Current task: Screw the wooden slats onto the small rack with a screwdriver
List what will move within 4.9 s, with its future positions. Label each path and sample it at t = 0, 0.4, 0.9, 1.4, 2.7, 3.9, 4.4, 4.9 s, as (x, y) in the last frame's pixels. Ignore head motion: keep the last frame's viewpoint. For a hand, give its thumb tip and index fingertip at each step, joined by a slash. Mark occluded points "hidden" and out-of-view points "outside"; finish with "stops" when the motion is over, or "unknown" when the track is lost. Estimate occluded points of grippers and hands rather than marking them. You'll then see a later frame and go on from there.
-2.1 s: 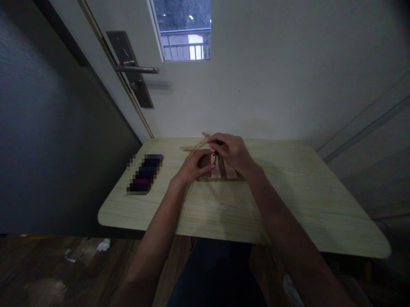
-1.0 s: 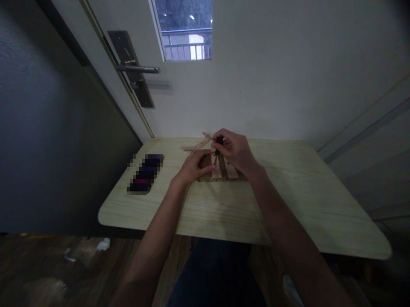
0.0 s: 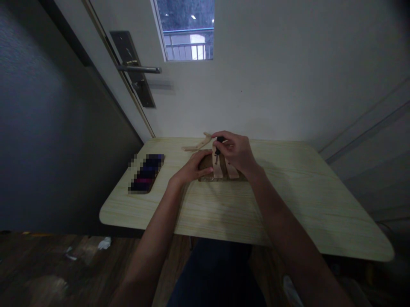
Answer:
left hand: (214, 171)/(214, 153) (214, 171)/(214, 152) (215, 172)/(215, 152) (214, 173)/(214, 161) (214, 170)/(215, 157) (213, 171)/(216, 155) stops
right hand: (214, 143)/(211, 138) (212, 145)/(208, 140) (213, 146)/(210, 140) (217, 145)/(215, 138) (214, 147)/(221, 140) (219, 144)/(214, 138) (214, 149)/(220, 141) (220, 143)/(211, 138)

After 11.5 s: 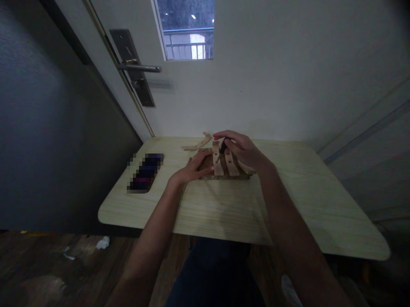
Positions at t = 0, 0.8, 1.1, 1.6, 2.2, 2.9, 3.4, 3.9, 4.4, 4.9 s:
small black-handled screwdriver: (222, 149) (222, 147) (221, 147) (220, 147) (219, 147) (221, 147) (217, 146) (200, 154) (205, 148) (225, 138)
right hand: (224, 140)/(215, 140) (215, 146)/(217, 139) (224, 140)/(213, 135) (215, 145)/(219, 137) (220, 142)/(216, 139) (222, 141)/(215, 139) (218, 142)/(219, 136) (205, 160)/(196, 142) (216, 150)/(209, 148) (217, 146)/(222, 140)

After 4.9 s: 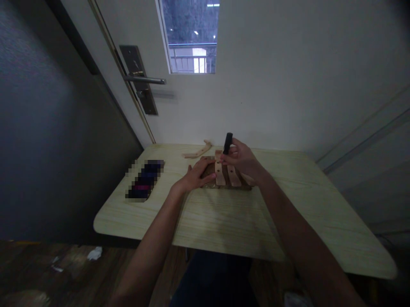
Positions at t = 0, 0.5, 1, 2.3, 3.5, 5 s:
small black-handled screwdriver: (227, 148) (224, 155) (223, 155) (223, 150) stops
right hand: (218, 155)/(224, 149) (217, 163)/(220, 159) (219, 159)/(222, 154) (225, 144)/(219, 144) (219, 145)/(226, 144) (221, 150)/(220, 146)

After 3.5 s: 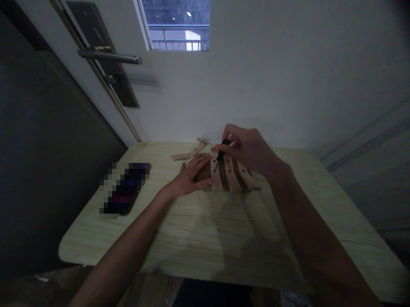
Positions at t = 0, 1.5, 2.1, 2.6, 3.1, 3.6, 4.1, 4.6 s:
right hand: (215, 147)/(224, 145) (217, 154)/(216, 149) (214, 150)/(225, 148) (223, 151)/(218, 149) (216, 150)/(214, 148) (216, 154)/(225, 154) (221, 153)/(217, 152) (216, 152)/(226, 149)

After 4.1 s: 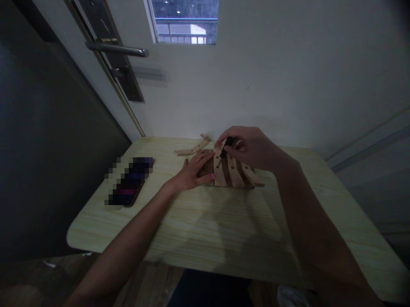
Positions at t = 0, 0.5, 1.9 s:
right hand: (225, 149)/(221, 147) (220, 147)/(230, 144) (225, 150)/(225, 147)

